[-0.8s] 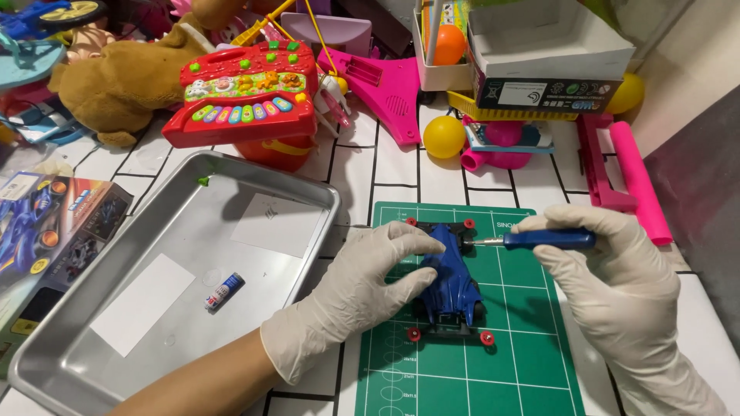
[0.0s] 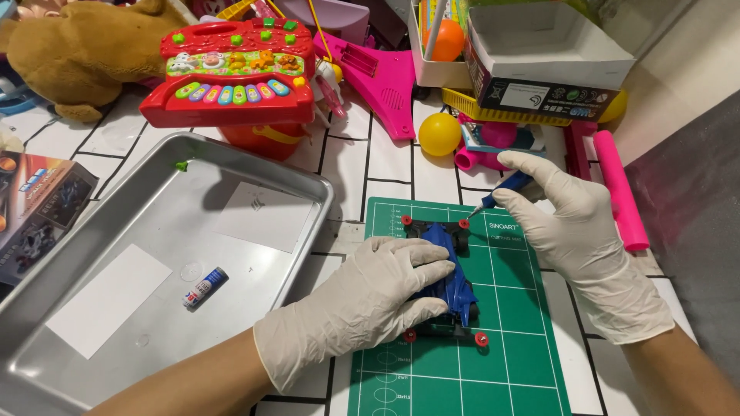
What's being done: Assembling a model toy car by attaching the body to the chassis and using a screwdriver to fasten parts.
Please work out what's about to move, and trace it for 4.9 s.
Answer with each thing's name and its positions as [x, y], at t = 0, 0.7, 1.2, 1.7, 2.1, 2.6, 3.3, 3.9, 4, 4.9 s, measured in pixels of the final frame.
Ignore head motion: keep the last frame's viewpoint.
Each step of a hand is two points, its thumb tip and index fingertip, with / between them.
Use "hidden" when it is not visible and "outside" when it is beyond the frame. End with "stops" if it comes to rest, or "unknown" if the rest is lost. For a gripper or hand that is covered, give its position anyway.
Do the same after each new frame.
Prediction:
blue-handled screwdriver: [502, 193] [500, 196] [488, 200] [486, 197] [484, 197] [487, 198] [489, 198] [492, 194] [489, 193] [489, 199]
right hand: [498, 195]/[505, 155] [496, 199]/[501, 162] [485, 207]/[477, 166] [491, 194]/[473, 158] [473, 207]/[478, 174] [467, 202]/[493, 190] [466, 192]/[489, 194] [467, 185]/[469, 148] [467, 189]/[468, 161] [466, 214]/[470, 181]

